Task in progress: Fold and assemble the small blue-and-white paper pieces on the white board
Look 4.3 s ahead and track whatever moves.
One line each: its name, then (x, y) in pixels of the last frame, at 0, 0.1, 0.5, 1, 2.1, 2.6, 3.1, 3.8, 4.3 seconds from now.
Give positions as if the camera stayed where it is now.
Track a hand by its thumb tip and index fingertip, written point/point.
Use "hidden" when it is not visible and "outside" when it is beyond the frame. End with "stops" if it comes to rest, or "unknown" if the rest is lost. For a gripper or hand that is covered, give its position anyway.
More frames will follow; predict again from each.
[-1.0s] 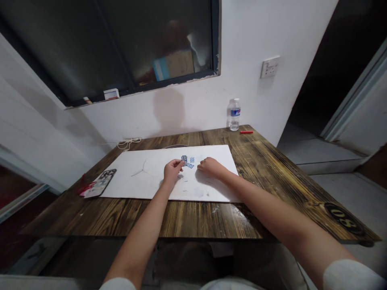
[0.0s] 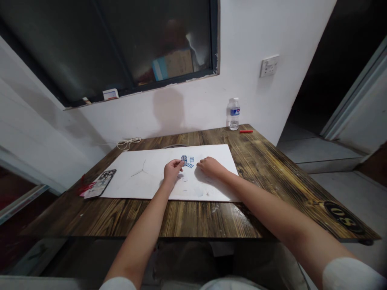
stack of blue-and-white paper pieces: (184, 160) (184, 160) (184, 160) (185, 160) (190, 167) (190, 164) (178, 158) stops
left hand: (185, 161)/(183, 163) (185, 161)/(183, 163) (185, 161)/(184, 163) (186, 162)/(184, 163) (193, 170)/(189, 172) (191, 166)/(188, 169) (180, 159)/(178, 162) stops
right hand: (201, 168)/(201, 168) (202, 168)/(201, 168) (202, 167)/(201, 167) (196, 163)/(195, 163) (194, 165)/(197, 164) (197, 156)/(200, 159) (203, 154)/(203, 156) (193, 175)/(191, 169) (193, 173)/(197, 172)

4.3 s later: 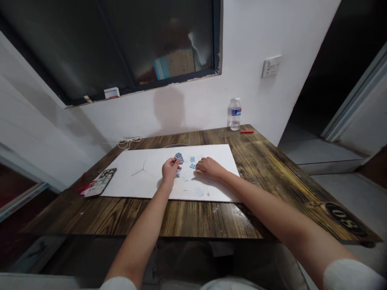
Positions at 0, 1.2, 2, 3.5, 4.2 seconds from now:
stack of blue-and-white paper pieces: (179, 158) (180, 157) (180, 158) (182, 159) (187, 163)
left hand: (181, 159)/(179, 161) (181, 159)/(179, 162) (182, 159)/(180, 162) (184, 160)/(182, 163) (189, 164)/(186, 167)
right hand: (194, 173)/(197, 172) (198, 170)/(196, 166) (200, 169)/(199, 169) (200, 165)/(199, 166) (197, 165)/(193, 162)

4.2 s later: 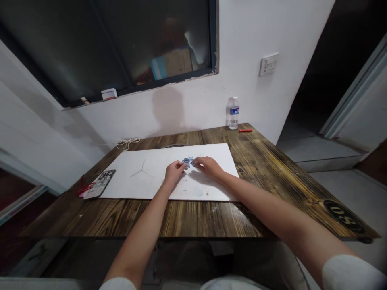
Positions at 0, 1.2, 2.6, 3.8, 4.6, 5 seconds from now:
stack of blue-and-white paper pieces: (186, 163) (191, 166) (173, 156) stops
left hand: (188, 164)/(184, 167) (193, 168)/(188, 171) (173, 157)/(173, 161) stops
right hand: (195, 165)/(192, 162) (192, 167)/(197, 169) (192, 178)/(189, 164) (195, 171)/(194, 169) (198, 170)/(196, 170) (199, 171)/(197, 171)

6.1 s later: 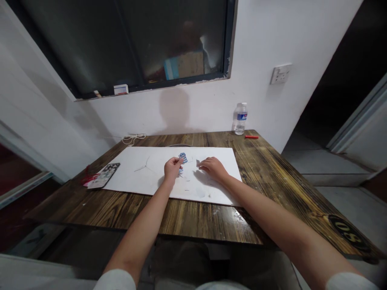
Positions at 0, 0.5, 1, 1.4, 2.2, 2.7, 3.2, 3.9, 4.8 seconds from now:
stack of blue-and-white paper pieces: (183, 157) (189, 162) (192, 165) (194, 166) (191, 163) (189, 160) (172, 153) (169, 155) (168, 154)
left hand: (184, 158)/(182, 161) (191, 163)/(187, 166) (195, 166)/(190, 169) (196, 167)/(191, 170) (193, 164)/(189, 167) (190, 161)/(188, 164) (172, 154)/(171, 158) (169, 156)/(168, 158) (167, 156)/(167, 158)
right hand: (199, 167)/(197, 167) (200, 166)/(197, 162) (202, 165)/(200, 166) (198, 168)/(196, 168) (196, 173)/(190, 165) (195, 174)/(188, 165) (197, 173)/(195, 175) (188, 171)/(188, 171) (182, 171)/(178, 168)

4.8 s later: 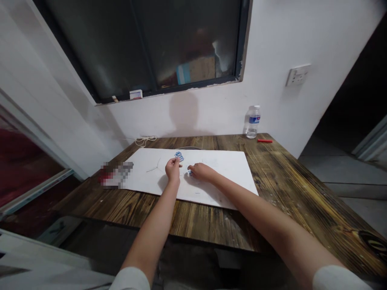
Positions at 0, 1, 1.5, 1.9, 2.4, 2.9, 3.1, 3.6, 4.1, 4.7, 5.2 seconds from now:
stack of blue-and-white paper pieces: (179, 155) (182, 155) (183, 156) (184, 156) (192, 160) (198, 162) (198, 162) (196, 161) (190, 158) stops
blue-and-white paper piece: (189, 172) hidden hidden hidden (198, 164) (199, 162) hidden hidden hidden hidden hidden
left hand: (179, 157)/(179, 160) (181, 157)/(181, 159) (182, 157)/(182, 160) (184, 157)/(183, 160) (194, 161)/(192, 163) (199, 164)/(196, 165) (199, 164)/(197, 165) (197, 162)/(194, 163) (190, 159)/(189, 161) stops

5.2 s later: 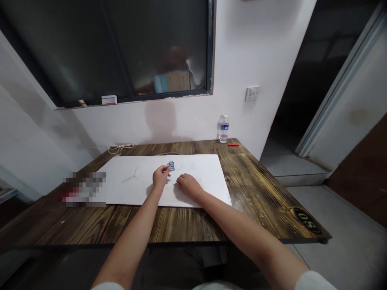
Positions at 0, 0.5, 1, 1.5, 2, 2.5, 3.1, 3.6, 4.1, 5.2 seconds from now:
stack of blue-and-white paper pieces: (171, 166) (178, 169) (181, 172) (181, 171) (182, 172) (182, 172) (180, 173) (180, 176) (181, 177) (169, 167)
left hand: (171, 167)/(170, 168) (179, 171)/(176, 172) (182, 174)/(180, 175) (181, 172)/(178, 174) (182, 174)/(180, 176) (183, 175)/(180, 177) (181, 173)/(179, 174) (179, 178)/(180, 179) (179, 178)/(180, 179) (171, 166)/(169, 168)
right hand: (179, 183)/(178, 185) (185, 171)/(183, 173) (184, 172)/(183, 173) (184, 172)/(186, 167) (183, 172)/(186, 171) (181, 174)/(186, 175) (182, 173)/(184, 175) (183, 178)/(183, 179) (183, 180)/(183, 181) (177, 192)/(173, 188)

